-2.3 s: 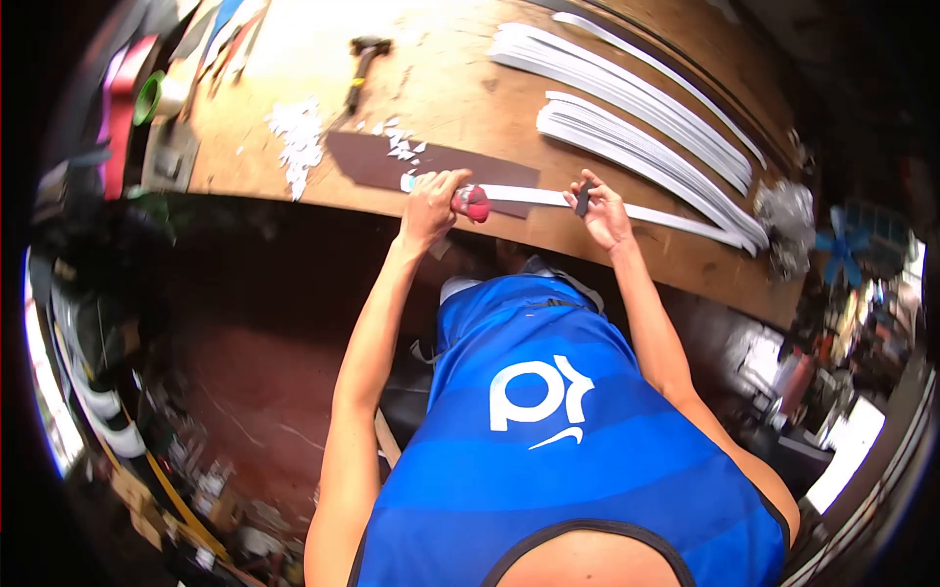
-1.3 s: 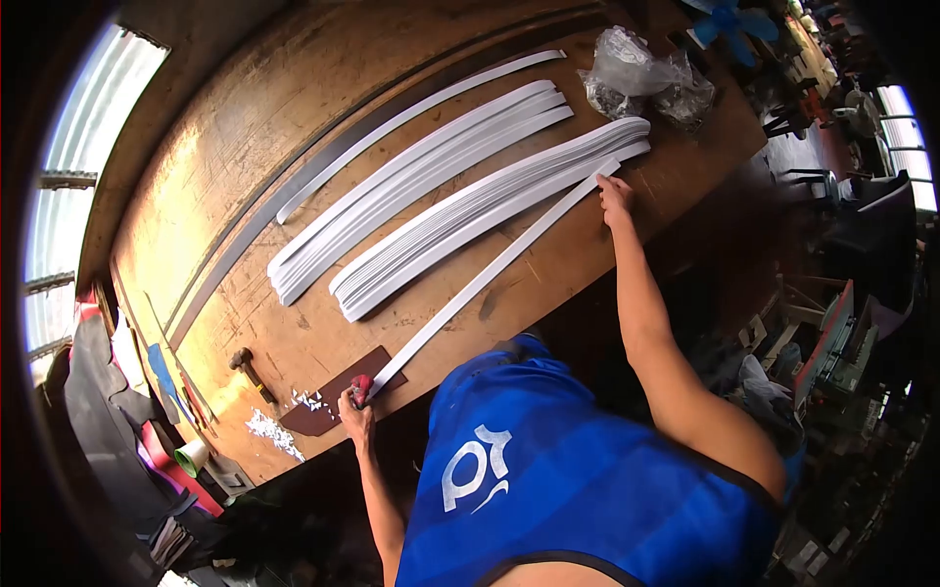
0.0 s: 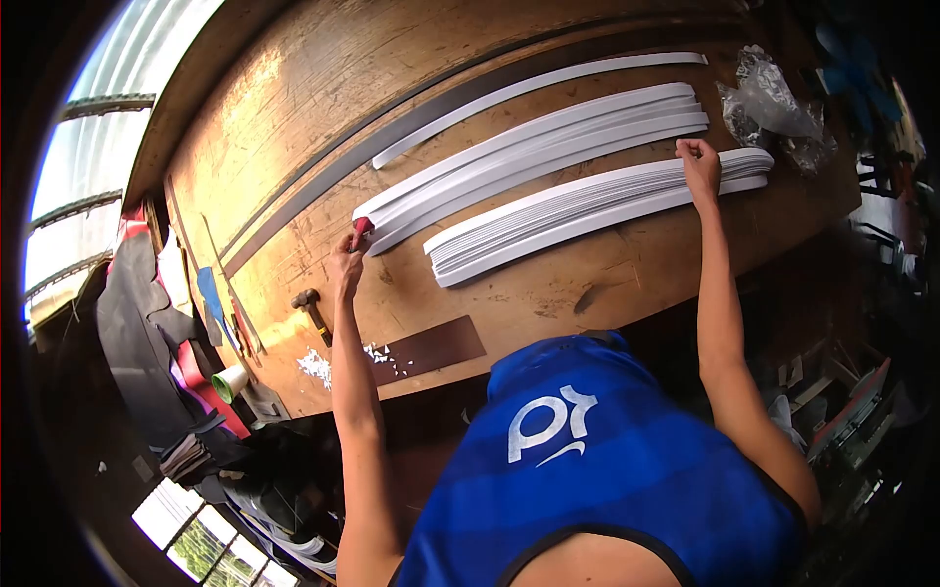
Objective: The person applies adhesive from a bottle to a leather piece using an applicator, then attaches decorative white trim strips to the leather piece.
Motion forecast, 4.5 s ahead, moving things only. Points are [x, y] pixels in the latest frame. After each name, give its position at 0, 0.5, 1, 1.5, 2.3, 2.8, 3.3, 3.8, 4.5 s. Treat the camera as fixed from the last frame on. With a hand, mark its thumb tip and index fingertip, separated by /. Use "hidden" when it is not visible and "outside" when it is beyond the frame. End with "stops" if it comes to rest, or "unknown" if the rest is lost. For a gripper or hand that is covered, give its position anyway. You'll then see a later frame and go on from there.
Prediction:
red-handled cutting knife: [360, 230] [323, 269] [412, 394] [417, 398] [401, 389] [431, 400] [445, 392] [430, 386] [446, 386]
left hand: [367, 242]/[362, 235] [335, 267]/[334, 267] [421, 381]/[413, 379] [420, 386]/[416, 377] [401, 376]/[398, 369] [435, 389]/[431, 380] [450, 381]/[443, 373] [430, 372]/[425, 364] [453, 376]/[447, 366]
right hand: [677, 140]/[679, 146] [513, 246]/[514, 239] [466, 282]/[461, 272] [476, 349]/[466, 337] [480, 348]/[470, 335] [478, 349]/[470, 334] [492, 351]/[483, 339] stops

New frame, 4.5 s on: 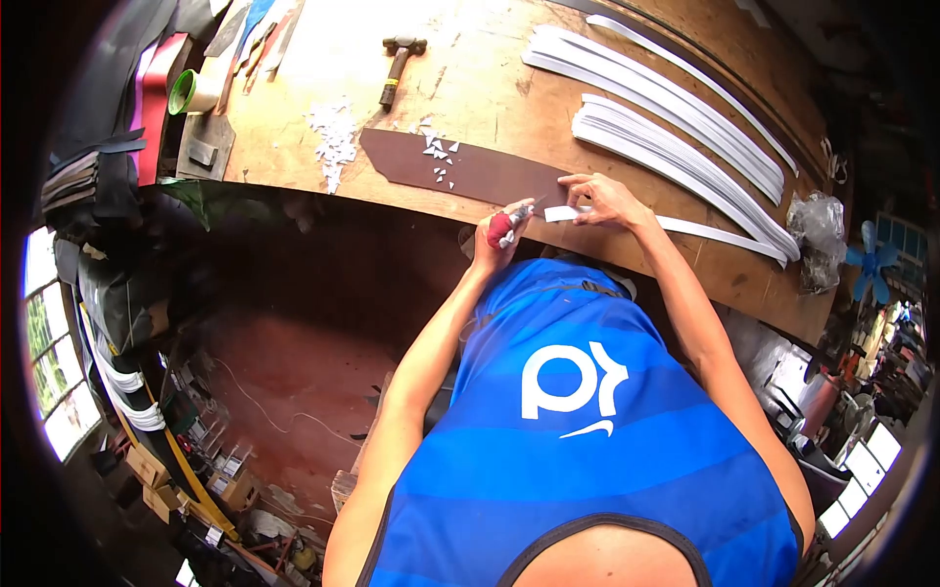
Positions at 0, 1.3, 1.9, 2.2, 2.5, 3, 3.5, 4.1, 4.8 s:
red-handled cutting knife: [508, 225] [454, 233] [455, 234] [462, 236] [467, 234] [472, 234] stops
small dark tip template: hidden [514, 189] [502, 190] [498, 190] stops
long white strip: [679, 226] [633, 210] stops
left hand: [530, 217]/[530, 203] [468, 218]/[463, 204] [467, 213]/[461, 199] [474, 211]/[470, 199] [479, 208]/[474, 196] [481, 210]/[476, 196] stops
right hand: [578, 225]/[577, 209] [515, 199]/[514, 184] [509, 197]/[501, 174] [509, 198]/[504, 187] [505, 197]/[502, 188] [505, 197]/[499, 189] [504, 198]/[501, 189] [504, 199]/[502, 193] [518, 201]/[504, 192]

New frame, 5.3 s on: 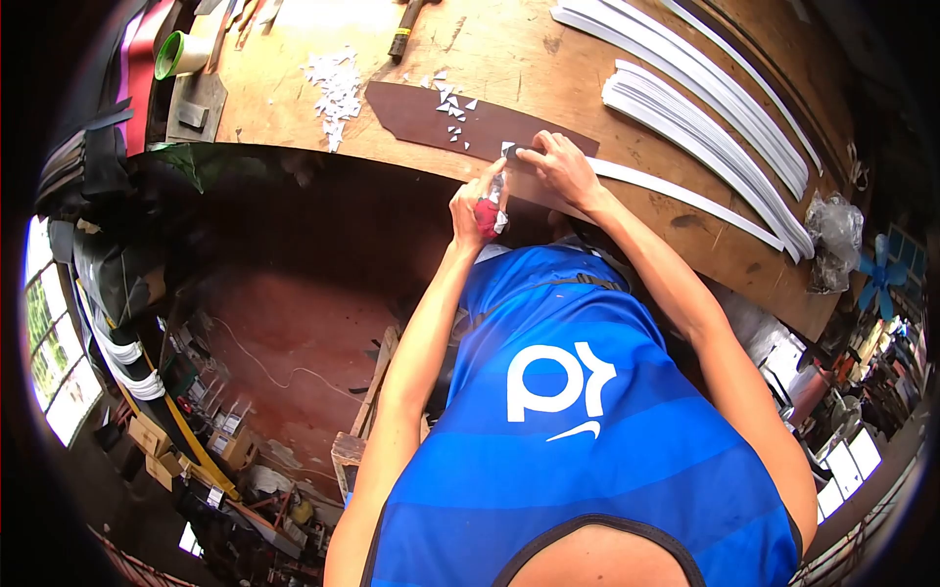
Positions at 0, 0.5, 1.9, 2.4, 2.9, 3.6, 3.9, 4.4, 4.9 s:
red-handled cutting knife: [491, 207] [481, 203] [490, 207] [487, 206] [482, 204] [463, 164] [464, 163] [469, 164] [473, 160]
left hand: [506, 182]/[503, 159] [494, 178]/[491, 161] [503, 185]/[500, 163] [501, 183]/[499, 162] [499, 183]/[498, 161] [485, 166]/[498, 148] stops
right hand: [541, 167]/[520, 153] [521, 163]/[521, 160] [538, 167]/[522, 155] [528, 166]/[518, 154] [524, 165]/[523, 158] stops

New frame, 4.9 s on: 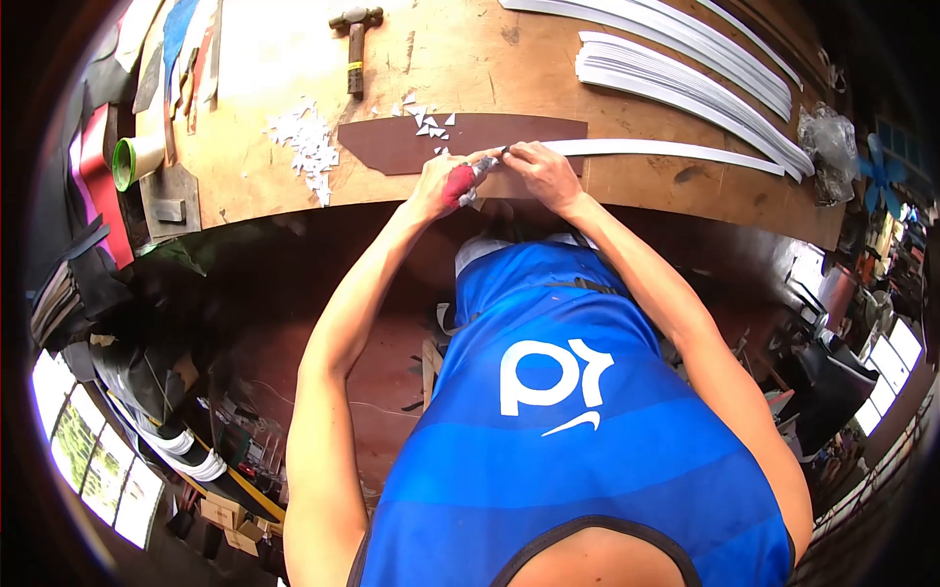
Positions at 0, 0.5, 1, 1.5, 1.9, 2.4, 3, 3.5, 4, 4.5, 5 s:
red-handled cutting knife: [468, 176] [463, 186] [444, 191] [479, 219] [511, 213] [516, 215] [523, 211] [487, 218] [472, 195] [506, 152] [501, 152]
small dark tip template: [507, 151] [506, 152] [503, 154] hidden hidden hidden hidden hidden [582, 125] hidden hidden
long white strip: [655, 147] [657, 147] [654, 150] [654, 151] [657, 155] [656, 153] [656, 158] [651, 167] [653, 159] [697, 158] [703, 154]
left hand: [482, 177]/[493, 157] [482, 180]/[491, 162] [469, 185]/[477, 168] [491, 198]/[481, 181] [512, 192]/[500, 180] [513, 188]/[501, 177] [518, 188]/[502, 177] [496, 198]/[485, 181] [469, 174]/[460, 144] [496, 163]/[499, 140] [479, 168]/[493, 151]
right hand: [517, 170]/[508, 158] [519, 168]/[509, 157] [519, 168]/[509, 160] [520, 168]/[510, 162] [517, 167]/[511, 164] [518, 167]/[510, 164] [515, 167]/[511, 164] [514, 165]/[509, 163] [578, 130]/[571, 107] [724, 163]/[721, 164] [760, 161]/[759, 170]

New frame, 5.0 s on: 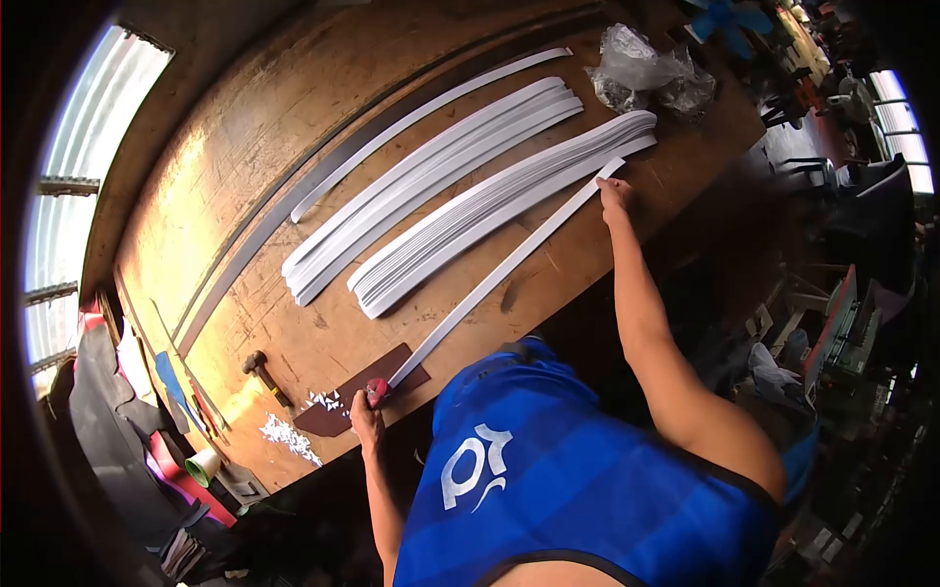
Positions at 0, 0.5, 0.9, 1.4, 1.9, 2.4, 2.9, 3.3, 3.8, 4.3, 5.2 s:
red-handled cutting knife: [376, 392] [277, 313] [274, 266] [254, 288] [332, 397] [373, 439] [356, 433] [375, 449] [385, 441] stops
long white strip: [502, 269] [433, 175] [415, 163] [406, 182] hidden hidden hidden hidden hidden hidden hidden
long white strip: hidden hidden hidden hidden hidden [449, 314] [449, 326] [436, 331] [431, 337] stops
left hand: [370, 412]/[370, 397] [284, 318]/[281, 314] [277, 274]/[274, 268] [262, 293]/[257, 294] [338, 381]/[331, 378] [379, 425]/[372, 414] [355, 416]/[350, 406] [366, 429]/[357, 422] [380, 427]/[363, 418] [375, 425]/[368, 416] [379, 417]/[368, 411]
right hand: [596, 174]/[604, 180] [561, 97]/[568, 100] [555, 93]/[559, 100] [494, 175]/[496, 174] [387, 312]/[382, 304] [396, 380]/[386, 374] [397, 390]/[388, 383] [384, 392]/[368, 387] [385, 390]/[367, 389] [383, 396]/[375, 394] [382, 396]/[374, 396]

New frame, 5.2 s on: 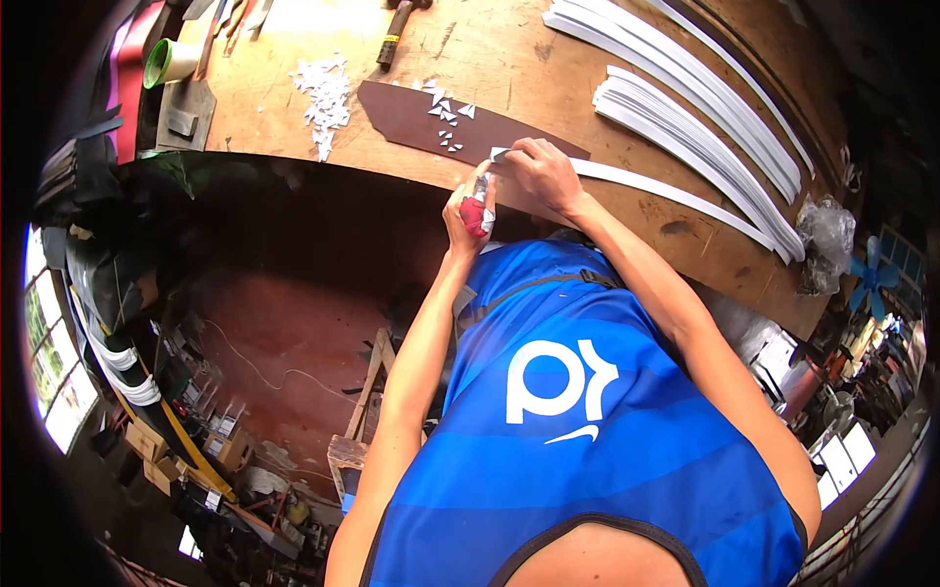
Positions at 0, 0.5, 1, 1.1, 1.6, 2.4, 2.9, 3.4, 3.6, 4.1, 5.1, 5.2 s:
red-handled cutting knife: [476, 207] [478, 207] [477, 210] [480, 210] [479, 212] [478, 212] [472, 209] [447, 194] [450, 181] [457, 171] [457, 177] [464, 173]
left hand: [491, 181]/[487, 163] [493, 181]/[488, 161] [493, 181]/[489, 163] [493, 182]/[489, 164] [492, 183]/[490, 166] [491, 184]/[490, 166] [488, 184]/[487, 168] [477, 176]/[484, 156] stops

